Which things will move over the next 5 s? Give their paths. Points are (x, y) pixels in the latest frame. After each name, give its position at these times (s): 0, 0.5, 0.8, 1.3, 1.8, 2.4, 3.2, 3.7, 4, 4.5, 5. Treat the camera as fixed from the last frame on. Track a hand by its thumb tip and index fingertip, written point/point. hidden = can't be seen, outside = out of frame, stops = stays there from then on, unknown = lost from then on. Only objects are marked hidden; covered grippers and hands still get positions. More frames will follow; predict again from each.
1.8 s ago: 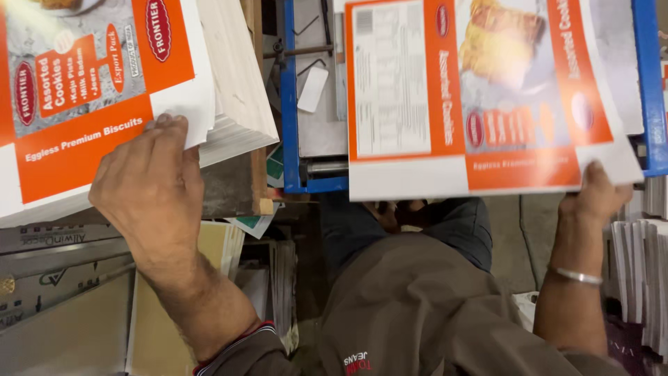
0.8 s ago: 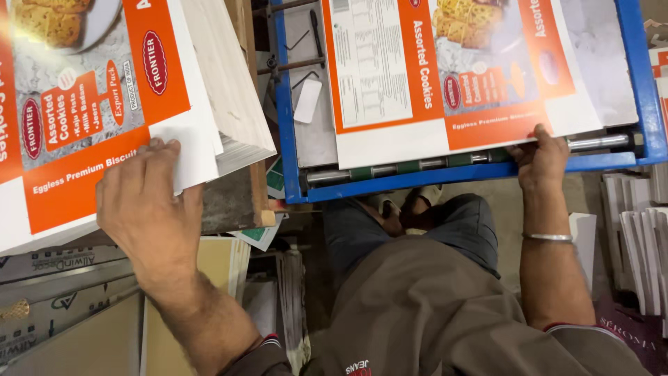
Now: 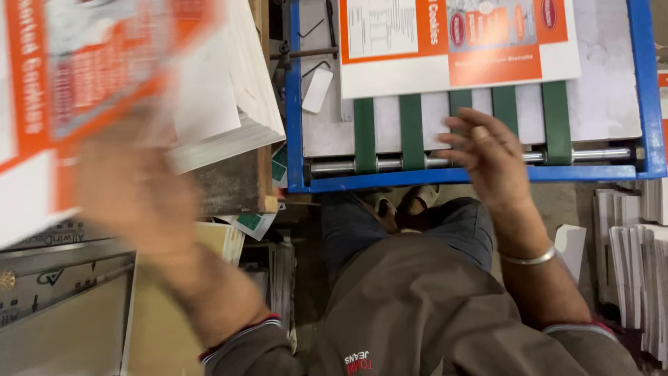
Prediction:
orange and white printed cookie box sheet: (68, 78) (329, 75) (476, 44) (473, 95) (473, 71) (457, 35) (457, 35) hidden hidden hidden hidden
orange and white printed cookie box sheet: (198, 99) (198, 99) (198, 99) (102, 63) (106, 55) (69, 71) (323, 79) (479, 48) (474, 76) (471, 77) (459, 53)
orange and white printed cookie box sheet: hidden hidden hidden hidden hidden hidden (0, 115) (65, 81) (86, 74) (94, 55) (88, 50)
left hand: (148, 144)/(152, 127) (343, 215)/(321, 170) (209, 125)/(191, 95) (205, 143)/(179, 108) (196, 148)/(181, 119) (163, 144)/(147, 117) (316, 187)/(292, 142) (197, 119)/(187, 104) (189, 122)/(168, 95) (179, 123)/(168, 108) (188, 123)/(167, 112)
right hand: (477, 128)/(462, 111) (515, 99)/(527, 71) (591, 108)/(619, 86) (581, 183)/(602, 165) (579, 138)/(598, 126) (532, 140)/(522, 136) (525, 82)/(523, 54) (601, 112)/(627, 97) (599, 165)/(614, 143) (590, 154)/(614, 133) (540, 130)/(533, 125)

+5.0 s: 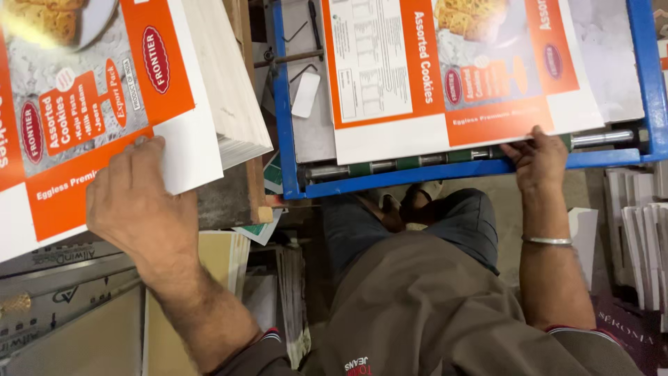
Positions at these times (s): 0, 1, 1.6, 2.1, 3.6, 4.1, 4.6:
orange and white printed cookie box sheet: (451, 52) (528, 9) hidden hidden hidden hidden hidden
orange and white printed cookie box sheet: (73, 94) (229, 121) (460, 60) (457, 102) outside outside hidden
orange and white printed cookie box sheet: hidden outside (19, 132) (64, 86) (111, 35) (209, 58) (450, 54)
left hand: (178, 155)/(156, 147) (313, 196)/(268, 146) (179, 125)/(134, 103) (173, 132)/(147, 116) (157, 154)/(133, 122) (370, 150)/(365, 102) (202, 147)/(167, 104)
right hand: (538, 126)/(531, 121) (480, 96)/(485, 67) (587, 122)/(612, 102) (582, 180)/(604, 158) (500, 167)/(490, 159) (411, 155)/(385, 120) (561, 102)/(584, 80)

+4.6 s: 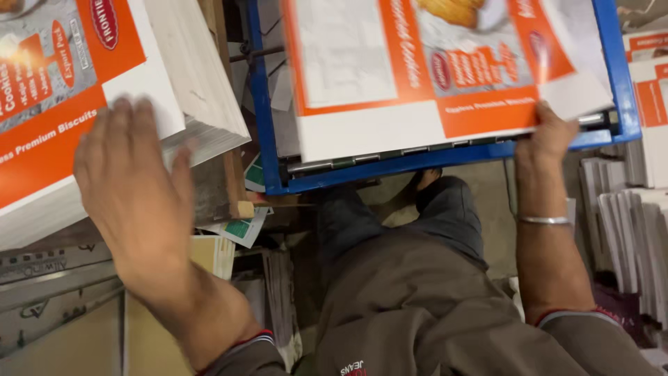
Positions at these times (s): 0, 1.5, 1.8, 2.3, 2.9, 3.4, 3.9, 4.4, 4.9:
orange and white printed cookie box sheet: (433, 52) (425, 27) (425, 27) (425, 27) hidden hidden hidden hidden hidden
orange and white printed cookie box sheet: (52, 84) (31, 51) (11, 56) (142, 93) (451, 45) (440, 85) (436, 41) (411, 17) (411, 17)
orange and white printed cookie box sheet: hidden (116, 86) (116, 86) (116, 86) (27, 83) (49, 70) (38, 73) (11, 67) (179, 90)
left hand: (184, 152)/(145, 108) (87, 164)/(69, 127) (55, 159)/(48, 120) (370, 214)/(347, 161) (152, 139)/(129, 103) (143, 154)/(129, 125) (144, 152)/(134, 127) (70, 159)/(47, 116) (389, 178)/(366, 118)
right hand: (540, 98)/(561, 76) (496, 127)/(489, 123) (470, 120)/(458, 110) (421, 107)/(412, 83) (575, 102)/(602, 83) (565, 165)/(582, 144) (544, 105)/(555, 91) (484, 128)/(473, 124) (410, 118)/(390, 89)

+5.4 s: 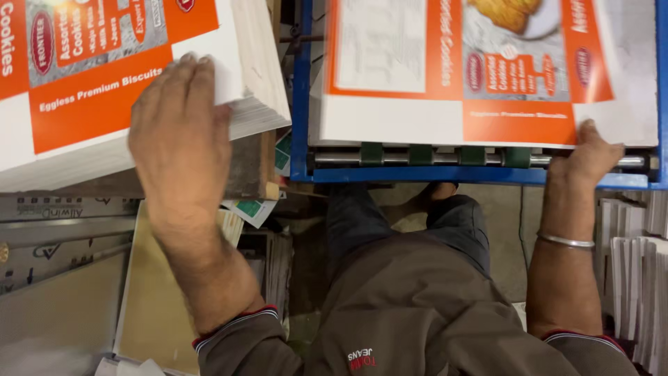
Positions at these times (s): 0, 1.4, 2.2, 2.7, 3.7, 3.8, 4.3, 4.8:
orange and white printed cookie box sheet: (475, 47) (481, 78) (486, 38) (486, 38) hidden hidden hidden hidden
orange and white printed cookie box sheet: (89, 52) (122, 31) (117, 35) (317, 64) (483, 123) (485, 118) (485, 69) (473, 47)
orange and white printed cookie box sheet: hidden hidden hidden (74, 50) (141, 22) (141, 19) (118, 21) outside
left hand: (227, 104)/(204, 66) (212, 112)/(194, 101) (183, 110)/(177, 83) (334, 179)/(309, 124) (196, 122)/(192, 99) (199, 122)/(193, 98) (202, 122)/(189, 98) (100, 103)/(85, 76)
right hand: (587, 120)/(606, 102) (561, 156)/(561, 145) (487, 136)/(468, 117) (524, 103)/(530, 77) (588, 215)/(607, 197) (591, 208)/(609, 188) (581, 140)/(593, 128) (523, 157)/(514, 150)

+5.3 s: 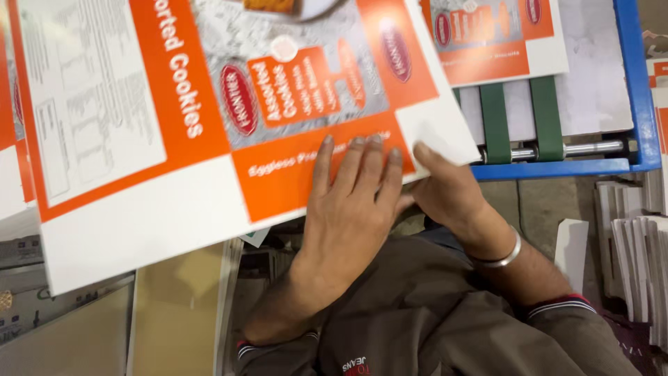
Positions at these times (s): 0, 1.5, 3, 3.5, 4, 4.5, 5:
orange and white printed cookie box sheet: (219, 89) (465, 102) (499, 15) hidden hidden hidden hidden
orange and white printed cookie box sheet: (10, 146) (90, 73) (224, 84) (463, 38) (460, 113) (462, 84) (449, 52)
orange and white printed cookie box sheet: hidden hidden outside outside (80, 70) (78, 64) (73, 60)
left hand: (395, 197)/(386, 149) (176, 155)/(163, 132) (395, 207)/(373, 148) (190, 138)/(172, 104) (207, 146)/(177, 106) (193, 128)/(178, 120) (203, 141)/(178, 112)
right hand: (422, 149)/(410, 116) (578, 176)/(597, 158) (435, 128)/(432, 106) (577, 111)/(600, 89) (570, 196)/(589, 175) (574, 150)/(592, 132) (517, 133)/(508, 129)

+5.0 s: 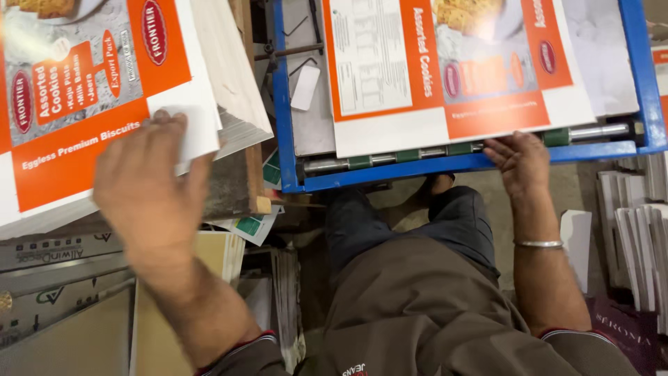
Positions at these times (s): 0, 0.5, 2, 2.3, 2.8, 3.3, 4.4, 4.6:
orange and white printed cookie box sheet: (449, 52) (439, 38) hidden hidden hidden hidden hidden hidden
orange and white printed cookie box sheet: (73, 78) (51, 69) (464, 109) (466, 83) (455, 59) (442, 42) hidden hidden
orange and white printed cookie box sheet: hidden (147, 95) (83, 78) (79, 78) (74, 79) (81, 92) (473, 69) (463, 104)
left hand: (203, 152)/(178, 126) (95, 141)/(98, 115) (169, 137)/(160, 109) (164, 145)/(159, 123) (173, 143)/(160, 116) (178, 149)/(173, 112) (179, 131)/(162, 107) (168, 143)/(155, 118)
right hand: (519, 133)/(511, 129) (486, 134)/(474, 124) (581, 190)/(599, 170) (585, 152)/(605, 131) (539, 129)/(535, 127) (472, 133)/(456, 116) (598, 144)/(614, 127) (595, 188)/(604, 173)

